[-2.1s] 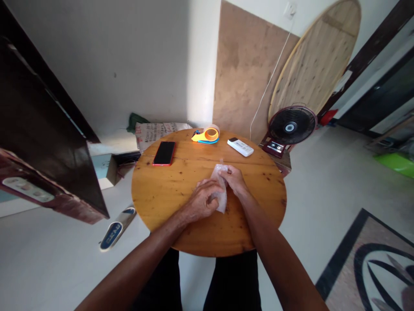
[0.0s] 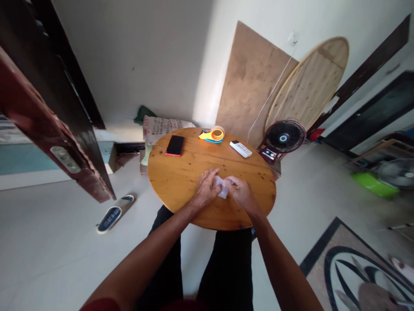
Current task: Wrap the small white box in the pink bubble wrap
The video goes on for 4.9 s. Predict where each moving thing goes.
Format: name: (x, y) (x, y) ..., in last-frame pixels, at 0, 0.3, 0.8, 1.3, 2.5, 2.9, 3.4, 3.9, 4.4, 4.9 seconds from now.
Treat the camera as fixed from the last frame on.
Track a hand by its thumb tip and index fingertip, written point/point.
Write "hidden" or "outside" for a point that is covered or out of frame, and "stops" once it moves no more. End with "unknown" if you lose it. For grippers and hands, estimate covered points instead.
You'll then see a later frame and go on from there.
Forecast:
left hand: (220, 186)/(219, 171) (218, 188)/(223, 182) (213, 196)/(224, 182) (220, 192)/(224, 184) (224, 187)/(223, 179) (225, 187)/(223, 182) (224, 187)/(221, 183) (224, 186)/(222, 183) (223, 186)/(222, 181) (223, 195)/(224, 181)
right hand: (225, 183)/(222, 185) (226, 190)/(220, 185) (224, 200)/(218, 189) (228, 194)/(222, 184) (225, 188)/(223, 180) (227, 186)/(223, 181) (226, 185)/(225, 181) (226, 186)/(223, 182) (224, 193)/(223, 183) (224, 194)/(223, 183)

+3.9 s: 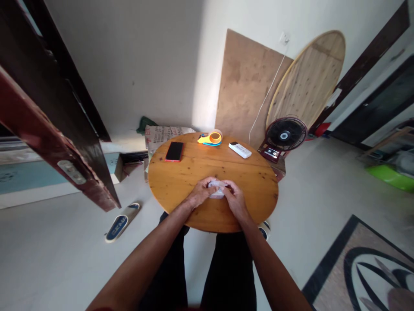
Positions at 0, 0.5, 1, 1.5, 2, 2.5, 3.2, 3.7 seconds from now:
left hand: (220, 188)/(219, 184) (220, 187)/(219, 183) (220, 197)/(221, 182) (218, 192)/(220, 186) (217, 192)/(219, 185) (216, 190)/(217, 187) (216, 187)/(217, 185) (215, 183)/(217, 185)
right hand: (223, 187)/(221, 183) (222, 195)/(220, 184) (221, 195)/(221, 185) (220, 192)/(220, 187) (221, 185)/(219, 183) (220, 186)/(215, 187) (220, 188)/(215, 187) (219, 192)/(213, 186)

